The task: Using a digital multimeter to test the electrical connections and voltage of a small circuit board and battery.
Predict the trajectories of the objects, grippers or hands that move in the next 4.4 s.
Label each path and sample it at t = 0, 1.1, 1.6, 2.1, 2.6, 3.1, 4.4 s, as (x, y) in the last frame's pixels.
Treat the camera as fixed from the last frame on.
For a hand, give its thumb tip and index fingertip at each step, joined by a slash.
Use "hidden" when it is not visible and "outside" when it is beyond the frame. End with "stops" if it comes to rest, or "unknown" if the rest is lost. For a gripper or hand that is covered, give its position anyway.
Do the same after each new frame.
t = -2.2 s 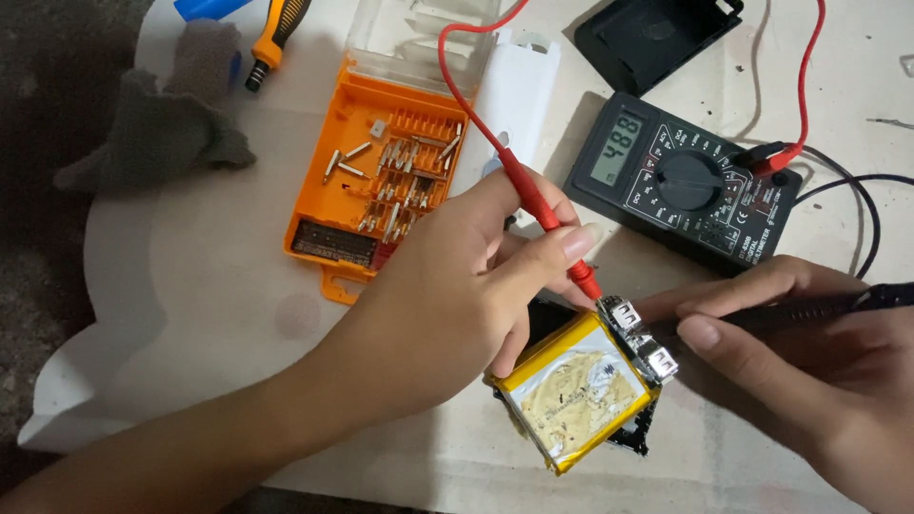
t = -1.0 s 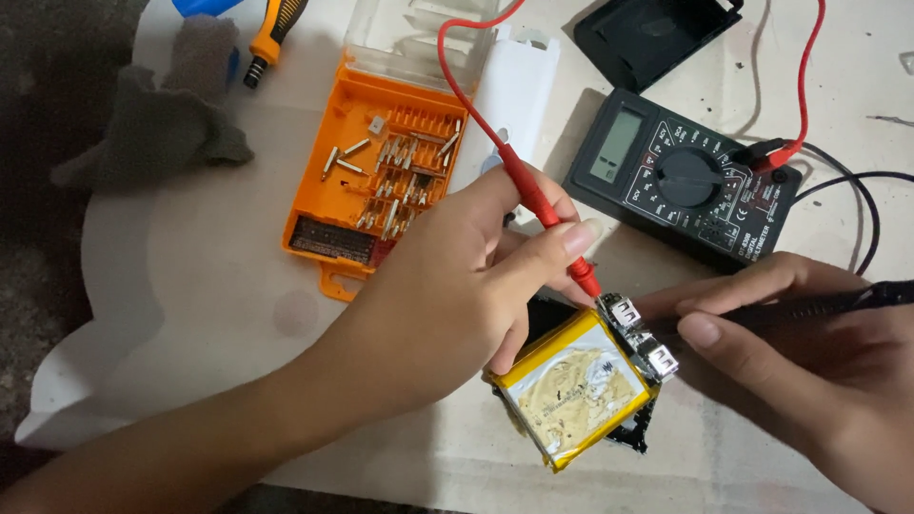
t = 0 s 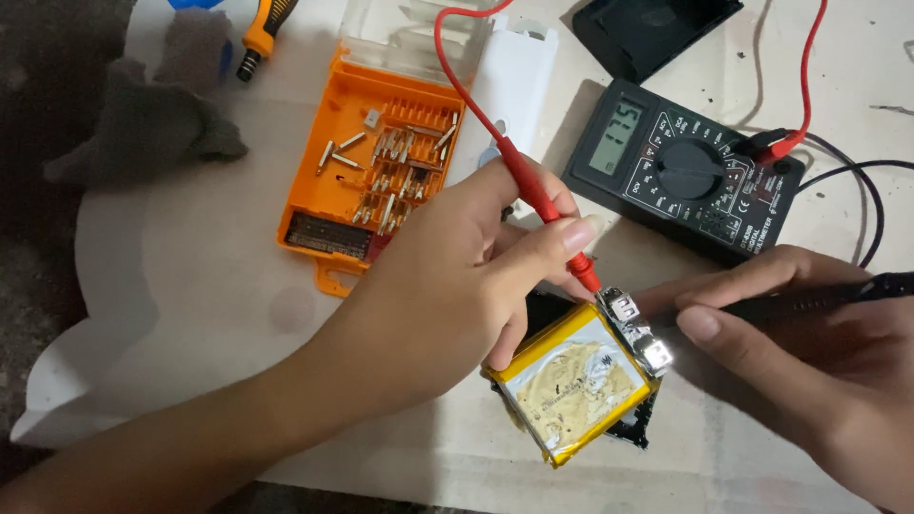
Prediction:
red multimeter probe: (548, 214) (550, 195) (569, 235) (595, 320) (609, 328) (608, 327) (597, 230)
black multimeter probe: (783, 303) (793, 284) (806, 303) (821, 305) (841, 261) (834, 259) (809, 280)
yellow battery with attached USB circuit board: (580, 374) (578, 374) (588, 379) (598, 367) (621, 341) (622, 340) (597, 350)
left hand: (579, 225)/(559, 240) (598, 207)/(580, 228) (655, 364)/(591, 266) (596, 431)/(641, 272) (596, 375)/(670, 286) (624, 387)/(666, 289) (637, 239)/(654, 247)
right hand: (692, 317)/(681, 327) (703, 290)/(676, 320) (683, 306)/(643, 284) (668, 332)/(646, 283) (687, 317)/(676, 247) (680, 315)/(672, 249) (725, 277)/(664, 236)

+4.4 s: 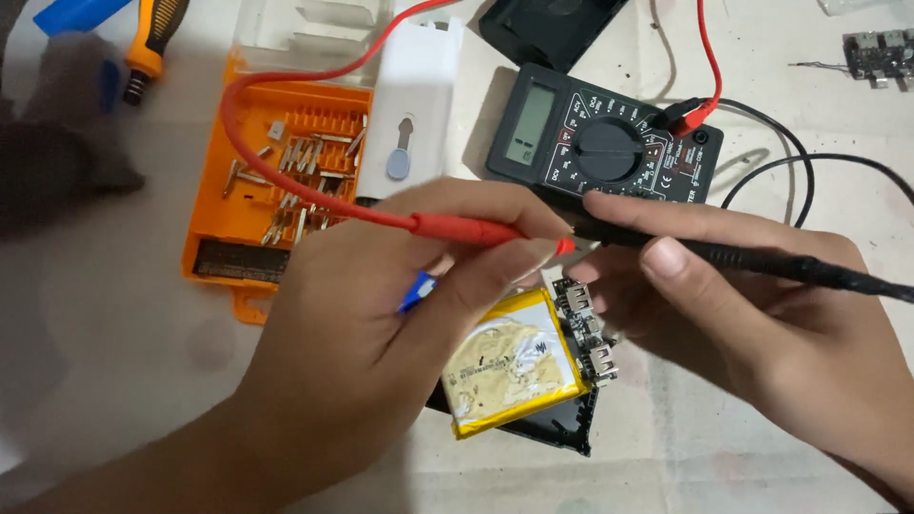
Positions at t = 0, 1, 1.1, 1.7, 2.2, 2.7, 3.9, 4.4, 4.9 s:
red multimeter probe: (488, 234) (470, 226) (473, 229) (480, 247) (461, 228) (476, 239) (499, 304) (513, 325) (499, 290)
black multimeter probe: (728, 257) (734, 272) (733, 279) (735, 291) stops
yellow battery with attached USB circuit board: (520, 357) (517, 356) (516, 359) (519, 361) (519, 359) (519, 361) (528, 363) (531, 373) (519, 369)
left hand: (522, 242)/(556, 244) (494, 231)/(519, 252) (503, 242)/(517, 256) (519, 255)/(523, 271) (498, 231)/(509, 244) (513, 247)/(512, 265) (553, 310)/(546, 316) (565, 331)/(560, 342) (546, 311)/(546, 302)
right hand: (647, 263)/(589, 225) (660, 271)/(635, 307) (646, 284)/(628, 310) (612, 318)/(610, 319) (622, 317)/(614, 315) (625, 313)/(616, 317) (614, 319)/(616, 325) stops

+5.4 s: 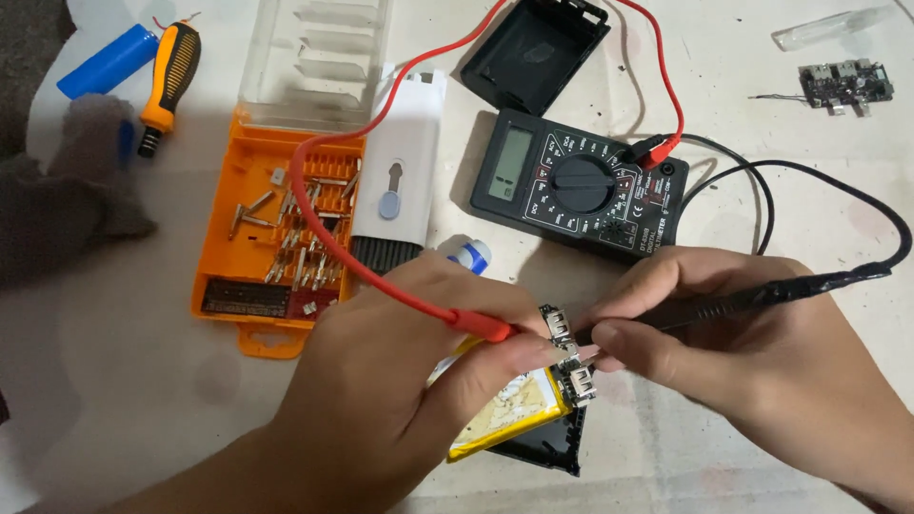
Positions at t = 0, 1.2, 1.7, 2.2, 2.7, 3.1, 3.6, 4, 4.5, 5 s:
left hand: (526, 347)/(535, 336) (546, 359)/(545, 349) (560, 355)/(536, 347) (557, 358)/(536, 343) (562, 356)/(536, 356) (549, 348)/(533, 343) (553, 351)/(535, 345) (556, 357)/(541, 351) (552, 352)/(532, 343) (553, 353)/(529, 349)

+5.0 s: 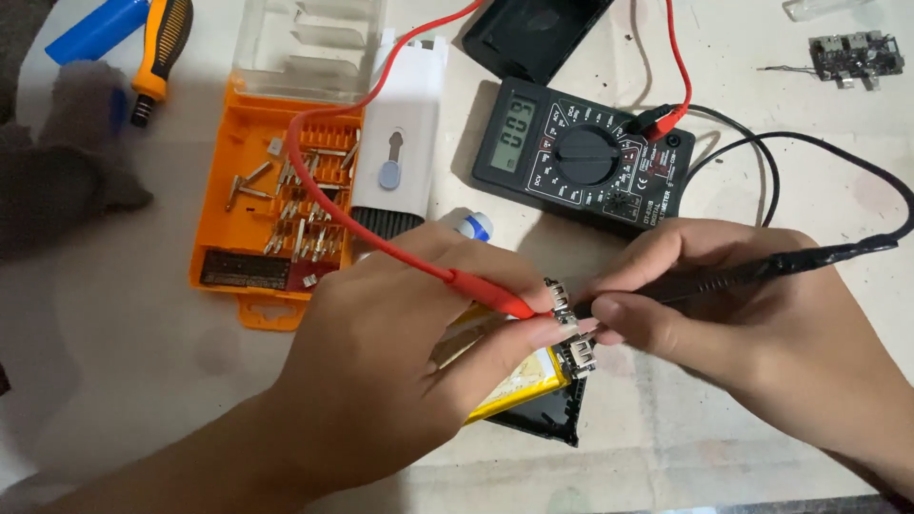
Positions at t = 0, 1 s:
red multimeter probe: (493, 296) (318, 150)
left hand: (556, 323)/(532, 319) (341, 130)/(359, 141)

